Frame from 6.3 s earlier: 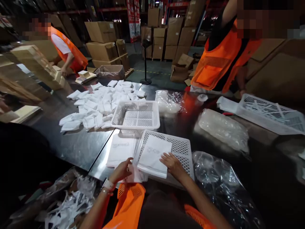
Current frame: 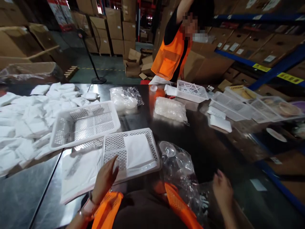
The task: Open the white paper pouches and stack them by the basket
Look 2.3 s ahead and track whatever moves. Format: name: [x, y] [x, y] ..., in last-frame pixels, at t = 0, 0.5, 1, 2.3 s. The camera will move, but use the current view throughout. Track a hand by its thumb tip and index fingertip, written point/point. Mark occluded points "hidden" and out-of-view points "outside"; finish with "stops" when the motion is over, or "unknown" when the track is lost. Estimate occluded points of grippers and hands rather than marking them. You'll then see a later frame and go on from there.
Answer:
white paper pouch: [138, 150] [138, 154] [134, 155] [135, 152]
left hand: [119, 166]/[119, 156] [128, 161]/[137, 158] [126, 140]/[122, 147] [123, 151]/[124, 156]
right hand: [211, 167]/[213, 160] [148, 158]/[141, 158] [145, 133]/[143, 141] [145, 143]/[146, 148]

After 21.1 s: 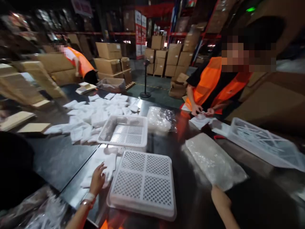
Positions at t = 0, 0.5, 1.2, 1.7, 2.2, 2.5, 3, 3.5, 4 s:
white perforated plastic basket: [124, 132] [124, 132] [123, 129] [121, 127] [120, 130] [120, 129] [118, 132] [116, 136] [116, 136]
stack of flat white pouches: [101, 168] [101, 167] [102, 166] [103, 165] [106, 167] [109, 166] [110, 166] [105, 168] [105, 168]
full plastic bag of translucent discs: hidden hidden [214, 199] [214, 199] [214, 199] [214, 199] [214, 199] [214, 199] [200, 199]
left hand: [101, 173]/[105, 167] [99, 169]/[104, 166] [94, 157]/[97, 160] [96, 159]/[98, 156] [102, 166]/[105, 158] [106, 164]/[109, 156] [106, 162]/[108, 154] [104, 185]/[112, 178] [143, 219]/[154, 221]

